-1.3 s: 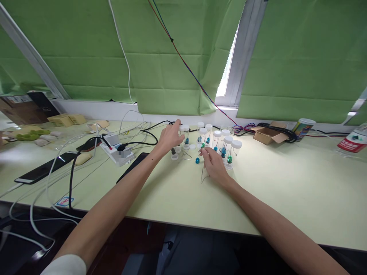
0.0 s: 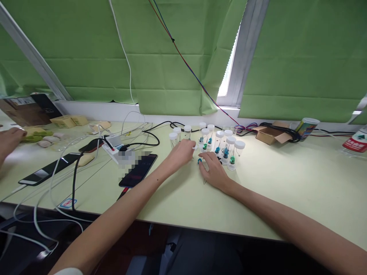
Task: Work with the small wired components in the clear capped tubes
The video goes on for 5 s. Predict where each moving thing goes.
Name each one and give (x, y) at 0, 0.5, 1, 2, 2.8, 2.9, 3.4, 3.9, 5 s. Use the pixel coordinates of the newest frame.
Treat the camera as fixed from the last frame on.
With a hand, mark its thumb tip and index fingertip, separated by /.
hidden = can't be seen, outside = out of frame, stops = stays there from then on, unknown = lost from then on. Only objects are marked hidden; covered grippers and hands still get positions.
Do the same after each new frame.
small blue bead component: (200, 160) (199, 160) (199, 160) (199, 158) (194, 148) (193, 148) (191, 148) (193, 151) (195, 155)
thin metal pin: hidden hidden hidden hidden hidden hidden (207, 166) hidden (203, 155)
left hand: (191, 149)/(194, 150) (190, 160)/(190, 163) unknown
right hand: (201, 163)/(196, 157) (197, 175)/(193, 163) (203, 166)/(197, 160) (207, 168)/(203, 164) (202, 166)/(202, 165) (203, 165)/(202, 165) (209, 160)/(206, 165) (212, 169)/(209, 167) (207, 153)/(207, 157)

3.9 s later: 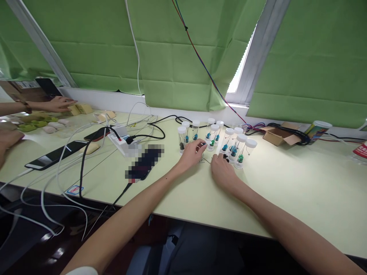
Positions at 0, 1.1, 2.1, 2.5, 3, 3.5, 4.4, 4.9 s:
small blue bead component: (202, 145) (204, 149) (204, 152) (205, 153) (205, 153) (199, 149) hidden hidden
left hand: (207, 146)/(207, 147) (206, 150)/(206, 152) (206, 154)/(208, 154) (209, 155)/(211, 155) (210, 154)/(211, 157) (206, 148)/(207, 151) (206, 145)/(203, 149) (207, 144)/(204, 148)
right hand: (219, 166)/(215, 163) (216, 149)/(216, 153) (217, 149)/(215, 152) (216, 149)/(214, 151) (214, 150)/(214, 151) (219, 146)/(220, 141) (207, 162)/(201, 159) (203, 159)/(202, 161)

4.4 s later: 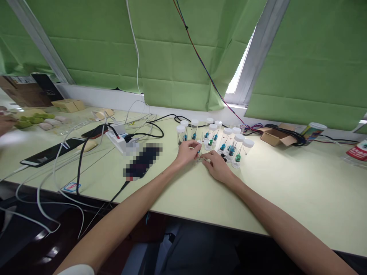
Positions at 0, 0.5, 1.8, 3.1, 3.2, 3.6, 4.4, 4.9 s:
thin metal pin: (202, 159) hidden hidden (209, 152) (209, 152) (209, 152) hidden hidden
left hand: (203, 145)/(201, 149) (205, 143)/(202, 148) (208, 149)/(208, 153) (212, 151)/(208, 155) (211, 151)/(209, 155) (210, 149)/(208, 152) (211, 150)/(211, 154) (209, 154)/(211, 155)
right hand: (204, 161)/(199, 159) (201, 158)/(200, 160) (209, 150)/(209, 153) (213, 148)/(213, 151) (212, 148)/(213, 151) (211, 148)/(213, 151) (209, 150)/(210, 152) (208, 151)/(208, 153)

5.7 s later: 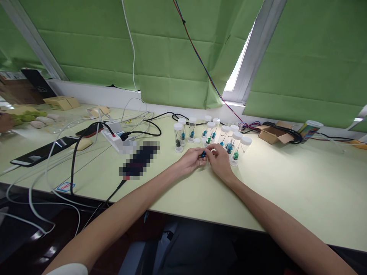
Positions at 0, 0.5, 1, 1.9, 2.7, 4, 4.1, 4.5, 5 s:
small blue bead component: (204, 154) (199, 149) (199, 149) (197, 148) (197, 147) (202, 154) stops
left hand: (207, 151)/(209, 153) (201, 145)/(203, 147) (200, 145)/(203, 147) (200, 144)/(201, 146) (199, 143)/(200, 146) (207, 149)/(207, 154) stops
right hand: (207, 149)/(206, 151) (206, 152)/(205, 152) (203, 158)/(201, 155) (198, 160)/(197, 160) (210, 160)/(204, 161) (210, 147)/(209, 144) (211, 146)/(210, 146) (211, 147)/(210, 148) (210, 147)/(208, 150)

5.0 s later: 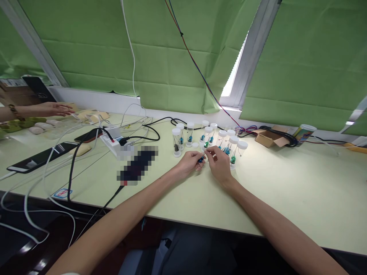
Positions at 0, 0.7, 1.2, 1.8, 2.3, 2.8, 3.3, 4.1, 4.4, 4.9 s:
left hand: (206, 154)/(205, 160) (204, 154)/(202, 161) (203, 154)/(202, 160) (200, 151)/(200, 156) (200, 150)/(200, 156) (204, 148)/(202, 152) stops
right hand: (208, 152)/(206, 154) (207, 154)/(204, 158) (207, 154)/(204, 158) (203, 154)/(204, 158) (204, 152)/(206, 159) (207, 150)/(210, 158) (209, 146)/(213, 157) (211, 145)/(212, 152) (210, 146)/(211, 147) (211, 146)/(213, 155)

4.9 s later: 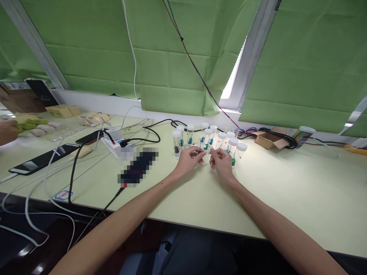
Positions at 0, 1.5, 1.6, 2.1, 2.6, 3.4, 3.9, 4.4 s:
right hand: (211, 148)/(213, 157) (212, 147)/(211, 155) (212, 147)/(211, 155) (211, 148)/(211, 149) (210, 149)/(212, 151) (209, 149)/(209, 152) (209, 149)/(209, 153) (212, 147)/(210, 155)

